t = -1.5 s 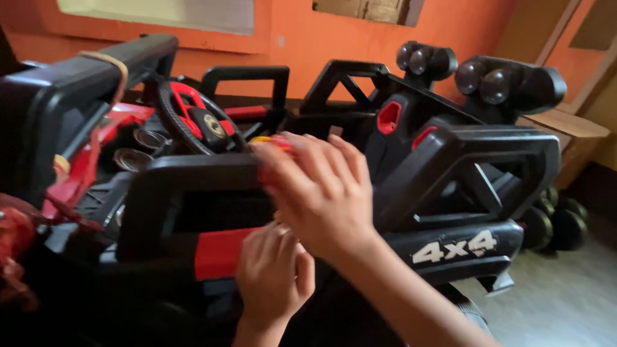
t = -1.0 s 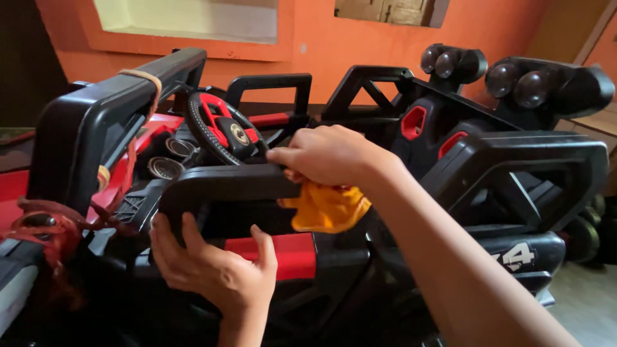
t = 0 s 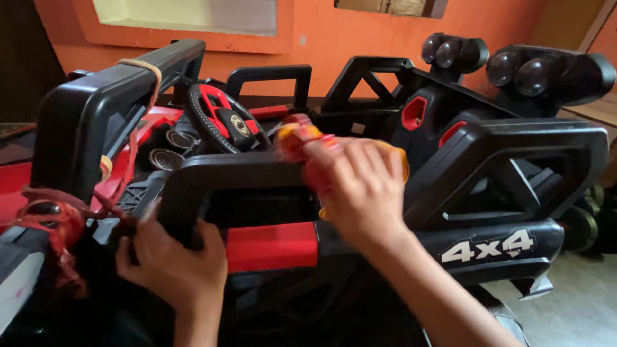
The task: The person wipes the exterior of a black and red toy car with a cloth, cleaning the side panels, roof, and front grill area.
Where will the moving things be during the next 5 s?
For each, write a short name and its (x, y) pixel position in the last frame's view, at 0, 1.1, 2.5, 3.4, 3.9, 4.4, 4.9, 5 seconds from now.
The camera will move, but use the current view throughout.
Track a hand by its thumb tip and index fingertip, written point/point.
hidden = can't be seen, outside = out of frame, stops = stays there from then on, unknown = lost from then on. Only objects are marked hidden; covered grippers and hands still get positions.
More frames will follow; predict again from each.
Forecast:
red and yellow patterned cloth: (323, 159) (213, 173) (184, 192) (225, 125) (225, 188) (186, 170) (346, 98) (282, 90)
left hand: (203, 222)/(160, 200) (189, 212)/(103, 238) (207, 212)/(129, 189) (222, 181)/(189, 173) (218, 179)/(180, 173) (215, 175)/(148, 146) (207, 181)/(186, 173) (209, 181)/(195, 168)
right hand: (317, 177)/(316, 146) (150, 239)/(161, 229) (212, 178)/(201, 148) (273, 161)/(267, 129) (224, 206)/(221, 201) (226, 179)/(211, 156) (364, 92)/(351, 75) (307, 107)/(296, 75)

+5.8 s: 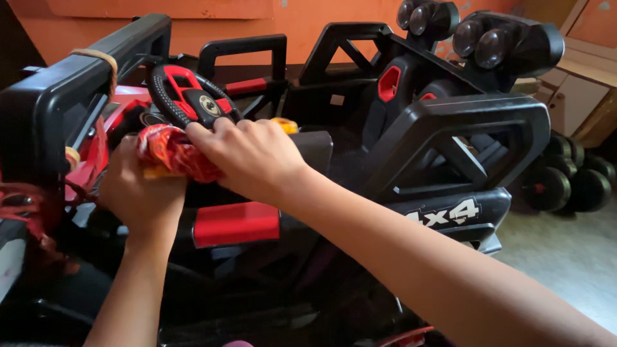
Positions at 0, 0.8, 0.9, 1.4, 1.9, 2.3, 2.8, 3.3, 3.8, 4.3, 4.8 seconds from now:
red and yellow patterned cloth: (181, 154) (286, 119) (296, 116) (316, 145) (270, 236) (325, 212) outside outside outside outside outside
left hand: (172, 150)/(155, 153) (257, 186)/(233, 157) (259, 182)/(234, 170) (267, 187)/(273, 140) (278, 172)/(272, 142) (277, 164)/(286, 128) (273, 163)/(255, 116) (346, 318)/(324, 290) outside outside (309, 342)/(309, 339)
right hand: (217, 168)/(204, 132) (286, 161)/(295, 123) (282, 158)/(306, 117) (305, 165)/(309, 163) (298, 276)/(293, 223) (302, 105)/(319, 99) (293, 172)/(282, 131) unknown

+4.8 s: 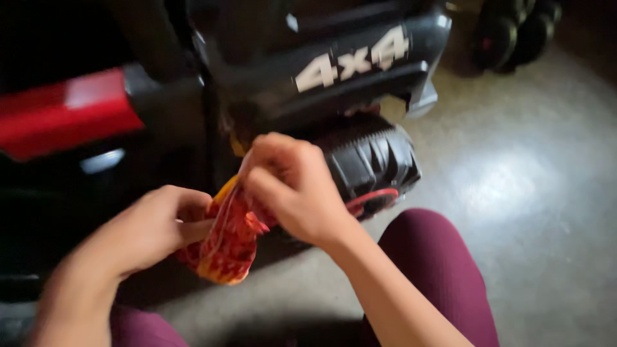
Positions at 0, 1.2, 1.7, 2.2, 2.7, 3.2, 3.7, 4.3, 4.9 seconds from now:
red and yellow patterned cloth: (227, 236) outside outside outside outside outside outside hidden outside
left hand: (215, 231)/(217, 228) outside outside outside outside outside outside outside (119, 68)/(67, 45)
right hand: (252, 177)/(254, 183) (55, 4)/outside outside outside outside outside outside (73, 114)/(83, 53) outside

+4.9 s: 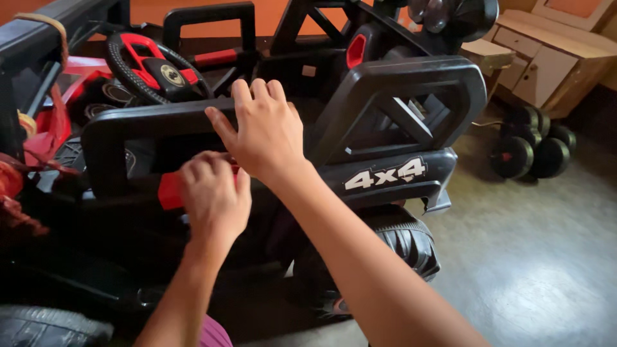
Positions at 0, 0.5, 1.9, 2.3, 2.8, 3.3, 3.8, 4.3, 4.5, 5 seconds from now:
red and yellow patterned cloth: (224, 166) (186, 222) (245, 217) (207, 159) (227, 96) (302, 43) (341, 89) (380, 134) (432, 88) (423, 119)
left hand: (244, 169)/(219, 156) (196, 161)/(191, 168) (226, 166)/(244, 175) (184, 82)/(199, 71) (181, 94)/(169, 115) (232, 91)/(220, 111) (236, 88)/(228, 104) (262, 77)/(260, 81) (371, 58)/(362, 55) (402, 66)/(381, 65)
right hand: (207, 106)/(238, 93) (208, 114)/(241, 105) (213, 117)/(232, 97) (227, 121)/(222, 111) (252, 91)/(249, 74) (316, 72)/(315, 45) (294, 116)/(299, 110) (354, 159)/(346, 148) (430, 94)/(441, 86) (428, 136)/(436, 107)

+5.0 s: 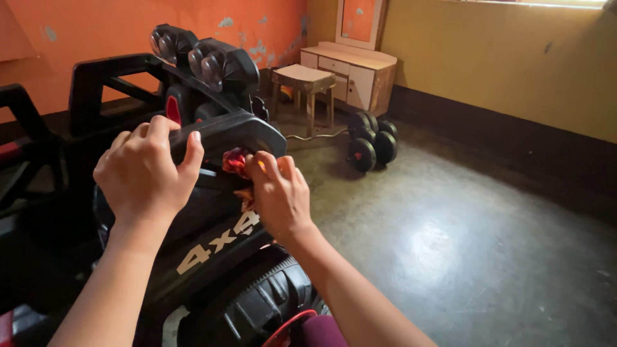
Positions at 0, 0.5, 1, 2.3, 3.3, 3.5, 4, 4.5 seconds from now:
red and yellow patterned cloth: (241, 172) (211, 185) (243, 197) (202, 238) (194, 234) (225, 210) (228, 135) (185, 215)
left hand: (191, 133)/(171, 136) (192, 132)/(171, 139) (191, 137)/(170, 138) (188, 139)/(167, 136) (189, 137)/(169, 135) (193, 136)/(171, 132) (197, 129)/(184, 147) (198, 132)/(190, 130)
right hand: (253, 185)/(247, 158) (222, 161)/(219, 168) (256, 199)/(244, 174) (219, 200)/(206, 168) (223, 204)/(202, 164) (250, 189)/(230, 166) (243, 149)/(232, 146) (221, 190)/(210, 166)

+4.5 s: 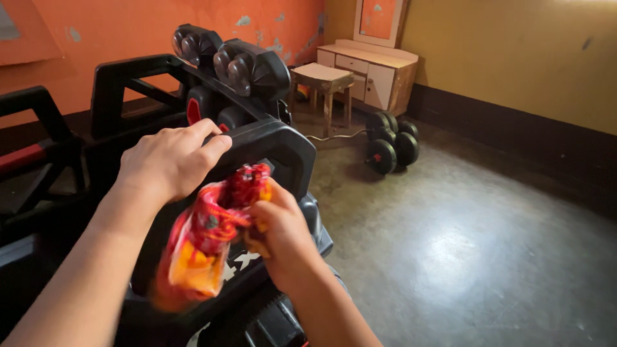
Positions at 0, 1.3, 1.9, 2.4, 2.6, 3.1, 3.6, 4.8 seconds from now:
red and yellow patterned cloth: (212, 231) (234, 179) (295, 190) (266, 181) (303, 149) (302, 149) (263, 172) (271, 216)
left hand: (224, 140)/(215, 137) (219, 138)/(216, 118) (231, 146)/(216, 135) (239, 136)/(223, 134) (242, 135)/(225, 136) (243, 136)/(221, 146) (242, 137)/(220, 146) (195, 210)/(183, 183)
right hand: (249, 204)/(238, 178) (260, 164)/(247, 164) (310, 193)/(292, 186) (265, 202)/(253, 190) (277, 184)/(256, 168) (291, 187)/(269, 171) (277, 194)/(266, 179) (274, 246)/(268, 213)

